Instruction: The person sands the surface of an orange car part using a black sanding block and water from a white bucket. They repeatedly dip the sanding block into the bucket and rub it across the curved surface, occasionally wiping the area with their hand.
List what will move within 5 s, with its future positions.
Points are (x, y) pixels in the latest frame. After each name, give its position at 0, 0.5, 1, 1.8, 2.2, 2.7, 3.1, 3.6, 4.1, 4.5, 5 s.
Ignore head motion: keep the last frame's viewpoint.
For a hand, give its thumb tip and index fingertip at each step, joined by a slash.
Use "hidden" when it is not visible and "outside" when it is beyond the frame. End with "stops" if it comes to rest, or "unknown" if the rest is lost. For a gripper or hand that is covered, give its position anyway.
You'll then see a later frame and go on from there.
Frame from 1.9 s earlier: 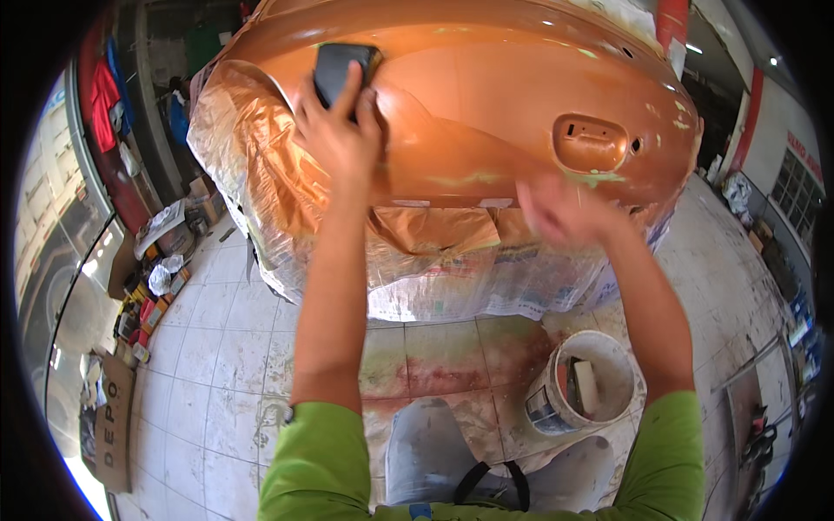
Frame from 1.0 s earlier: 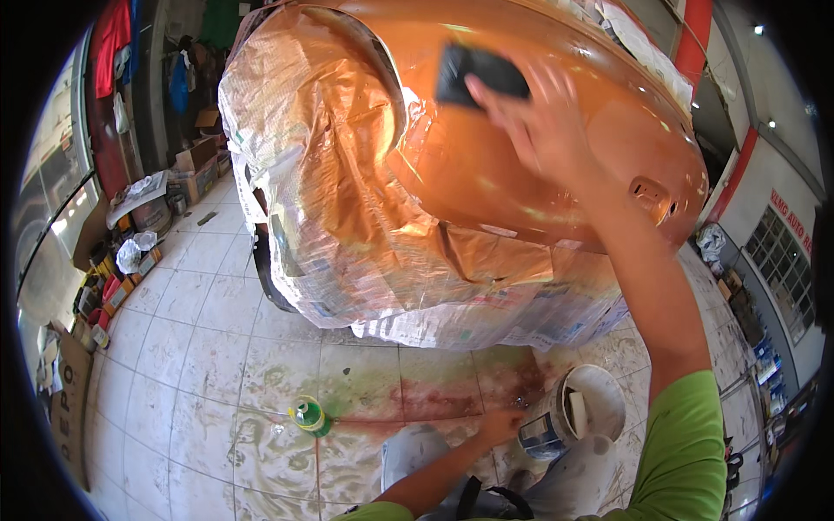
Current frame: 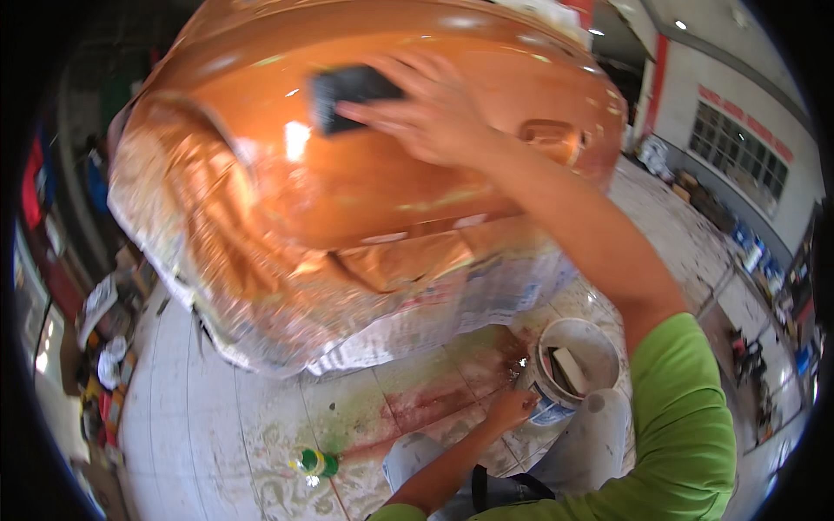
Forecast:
black sanding block: (354, 98) (604, 87) (499, 74) (602, 99) (584, 127) (569, 184) (562, 186) (558, 168) (555, 140) (597, 135) (636, 345)
white bucket with sponges: (568, 370) (570, 373) (548, 378) (569, 370) (573, 363) (574, 366) (572, 367) (571, 369) (574, 370) (586, 360) (579, 367)
left hand: (535, 404)/(536, 395) (552, 377)/(542, 346) (535, 382)/(514, 359) (527, 385)/(515, 364) (530, 379)/(522, 360) (527, 381)/(519, 360) (521, 385)/(511, 368) (519, 389)/(508, 382) (524, 400)/(510, 393) (535, 379)/(529, 372) (550, 420)/(543, 420)
right hand: (385, 125)/(348, 117) (588, 94)/(599, 82) (500, 106)/(496, 85) (598, 100)/(600, 84) (587, 142)/(587, 130) (574, 196)/(571, 194) (566, 196)/(566, 192) (566, 178)/(559, 173) (559, 160)/(555, 157) (591, 149)/(602, 138) (638, 350)/(633, 344)

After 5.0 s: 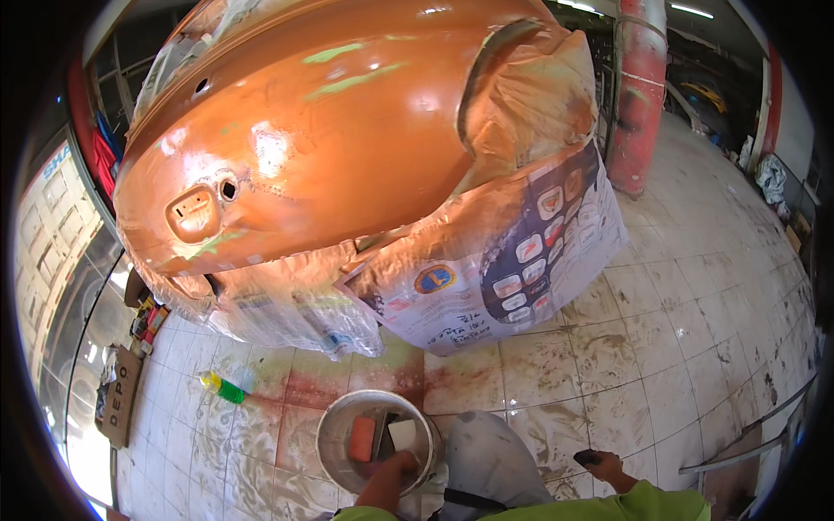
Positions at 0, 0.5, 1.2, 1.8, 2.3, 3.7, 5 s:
black sanding block: (588, 458) (571, 421) (581, 444) (566, 414) (569, 275) (430, 97) (427, 162)
left hand: (413, 471)/(412, 466) (428, 93)/(440, 41) (456, 128)/(470, 71) (482, 151)/(463, 91) (462, 168)/(453, 103) (404, 395)/(406, 371) (365, 418)/(347, 394)
right hand: (582, 467)/(588, 453) (567, 426)/(575, 412) (579, 452)/(589, 442) (560, 422)/(573, 406) (561, 302)/(580, 264) (437, 127)/(425, 88) (421, 176)/(428, 138)

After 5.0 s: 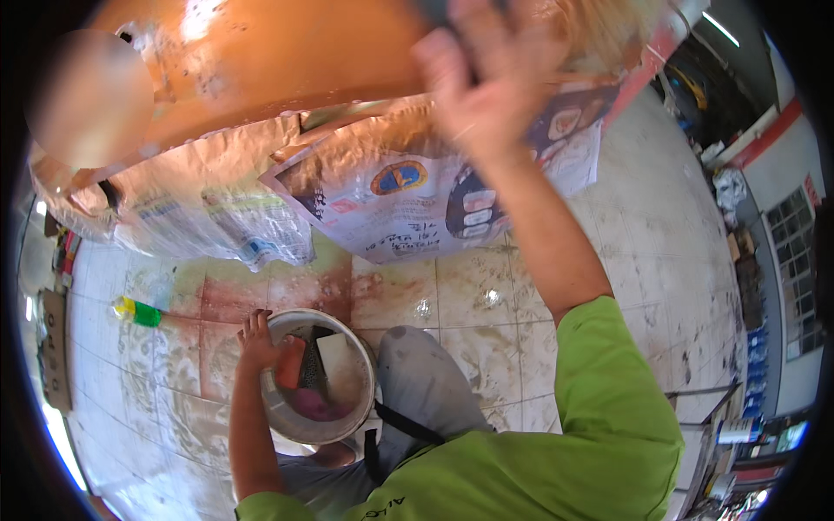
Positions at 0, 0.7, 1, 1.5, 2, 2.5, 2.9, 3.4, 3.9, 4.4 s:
black sanding block: (456, 18) (470, 28) (371, 40) (400, 43) outside outside (428, 22) (374, 56) (485, 13) outside
white bucket with sponges: (314, 378) (314, 378) (314, 378) (314, 378) (300, 374) (339, 361) (338, 359) (337, 366) (337, 357) (337, 357)
left hand: (290, 340)/(268, 310) (289, 343)/(266, 311) (284, 329)/(275, 297) (344, 95)/(410, 32) outside (428, 36)/(473, 0) (376, 45)/(441, 30) (339, 81)/(378, 65) (428, 41)/(497, 25) (420, 26)/outside
right hand: (436, 36)/outside (476, 16)/outside (365, 96)/(364, 52) (381, 139)/(380, 106) (342, 347)/(334, 321) (381, 335)/(376, 311) (383, 336)/(376, 309) (382, 341)/(373, 315) (380, 335)/(373, 310) (382, 337)/(376, 308)

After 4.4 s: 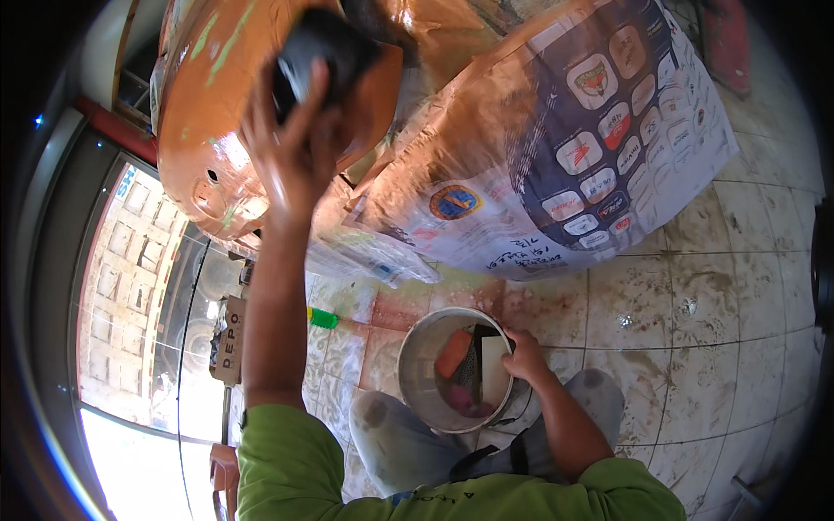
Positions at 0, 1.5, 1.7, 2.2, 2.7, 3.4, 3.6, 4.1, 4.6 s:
black sanding block: (323, 63) (269, 31) (343, 84) (282, 10) (268, 110) (270, 208) (395, 80) (284, 203) (382, 81)
left hand: (332, 107)/(333, 68) (307, 41)/(294, 3) (343, 118)/(347, 80) (317, 10)/outside outside (278, 219)/(286, 207) (388, 143)/(425, 107) (286, 225)/(300, 210) (376, 136)/(408, 100)
right hand: (505, 355)/(504, 327) (504, 362)/(502, 334) (506, 360)/(504, 332) (506, 358)/(501, 332) (506, 357)/(501, 333) (510, 358)/(503, 327) (512, 337)/(505, 312) stops

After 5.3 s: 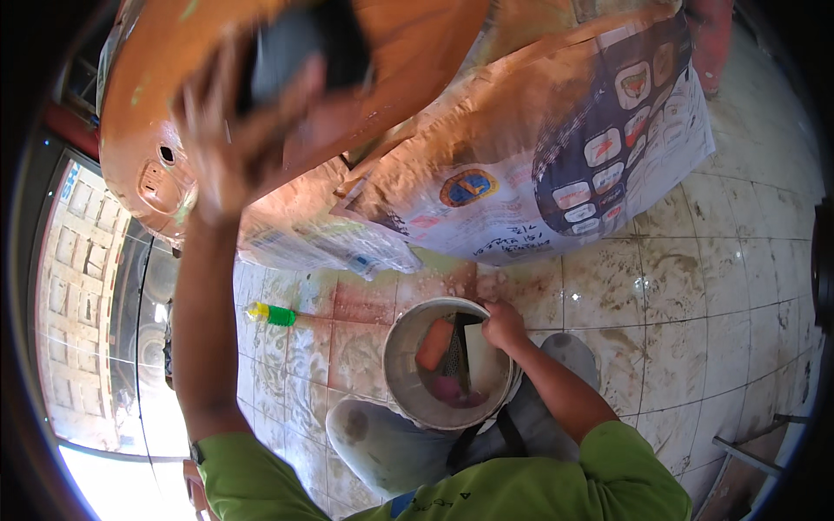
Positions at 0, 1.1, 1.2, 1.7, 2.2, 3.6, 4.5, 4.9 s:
black sanding block: (306, 55) (434, 338) (456, 344) (450, 336) stops
left hand: (281, 101)/(300, 80) (438, 335)/(425, 313) (455, 352)/(442, 336) (461, 340)/(450, 331) (461, 336)/(445, 323) (453, 342)/(442, 327) (465, 79)/outside (394, 42)/outside
right hand: (487, 320)/(481, 307) (441, 375)/(443, 372) (442, 378)/(446, 376) (353, 274)/(368, 276) (181, 70)/(153, 26) (466, 353)/(451, 326) (457, 355)/(455, 319) (457, 354)/(449, 320)

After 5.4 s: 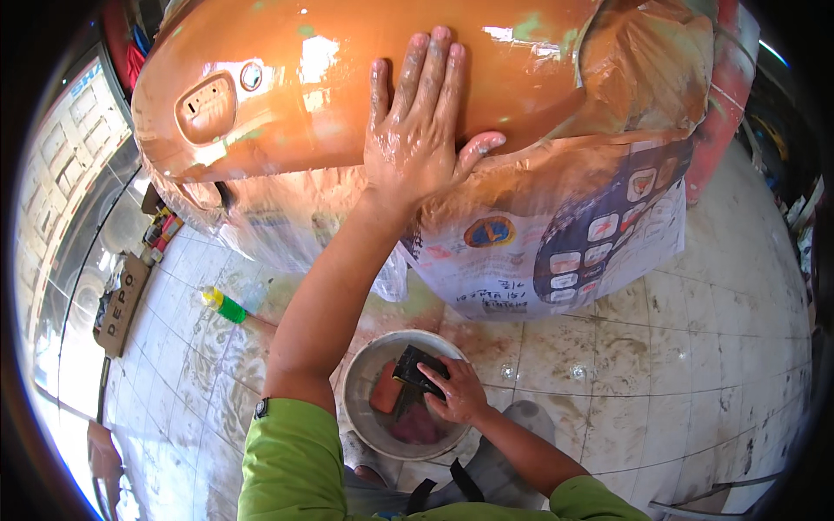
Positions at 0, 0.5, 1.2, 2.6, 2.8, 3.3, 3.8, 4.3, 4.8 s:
left hand: (503, 136)/(453, 49) (515, 18)/outside (474, 159)/(432, 59) (508, 60)/outside (488, 109)/(429, 8) (449, 30)/outside (358, 20)/outside (385, 69)/(304, 7) (423, 98)/(333, 19)

